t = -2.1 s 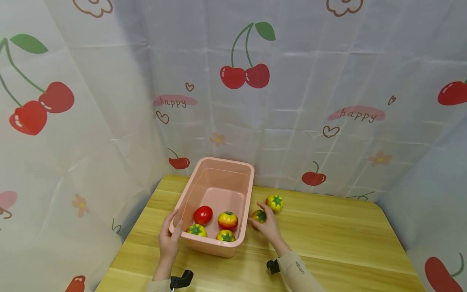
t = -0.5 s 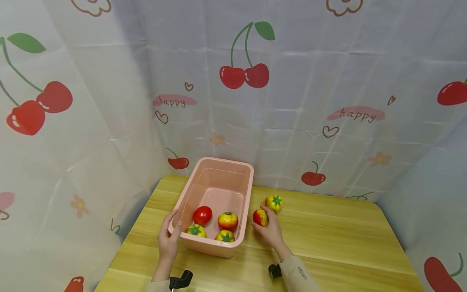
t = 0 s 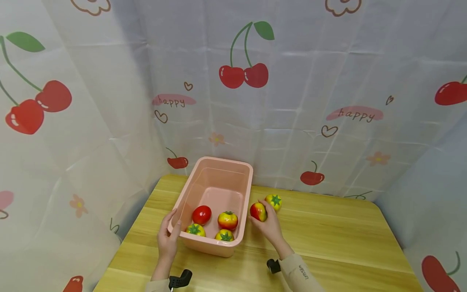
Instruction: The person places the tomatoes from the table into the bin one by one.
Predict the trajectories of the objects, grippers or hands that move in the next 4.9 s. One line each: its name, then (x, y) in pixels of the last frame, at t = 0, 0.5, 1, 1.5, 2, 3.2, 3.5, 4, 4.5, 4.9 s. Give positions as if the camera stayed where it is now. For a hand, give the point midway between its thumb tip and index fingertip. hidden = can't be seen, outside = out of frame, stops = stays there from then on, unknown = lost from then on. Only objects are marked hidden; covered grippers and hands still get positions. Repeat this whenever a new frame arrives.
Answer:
red and yellow tomato: (258, 212) (258, 206) (259, 205) (255, 202) (247, 201) (217, 229) (231, 214) stops
right hand: (256, 208) (255, 203) (256, 201) (251, 198) (243, 197) (229, 208) (234, 205) (245, 200) (254, 199) (258, 199)

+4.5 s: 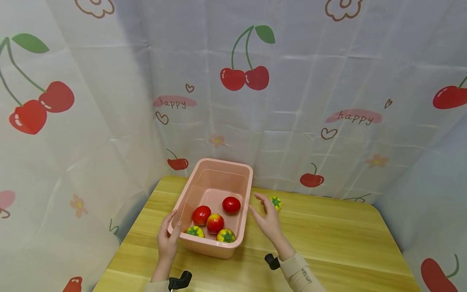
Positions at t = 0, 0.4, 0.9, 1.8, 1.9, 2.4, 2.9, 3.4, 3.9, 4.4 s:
right hand: (254, 200) (258, 200) (262, 201) (266, 203) (267, 203) (268, 202) (270, 201) (272, 203) (271, 205) (273, 207)

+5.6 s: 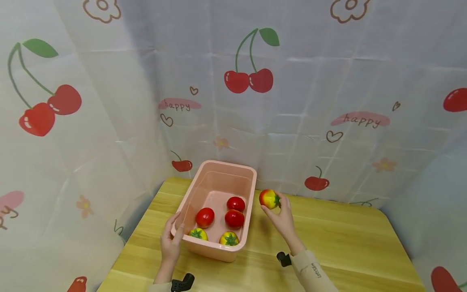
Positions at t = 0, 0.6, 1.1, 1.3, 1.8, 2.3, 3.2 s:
yellow and red tomato with green stem: (269, 199) (263, 193) (256, 194) (253, 197) (240, 208) (233, 219) (213, 236)
right hand: (270, 199) (265, 193) (258, 195) (254, 197) (241, 208) (234, 217) (234, 221)

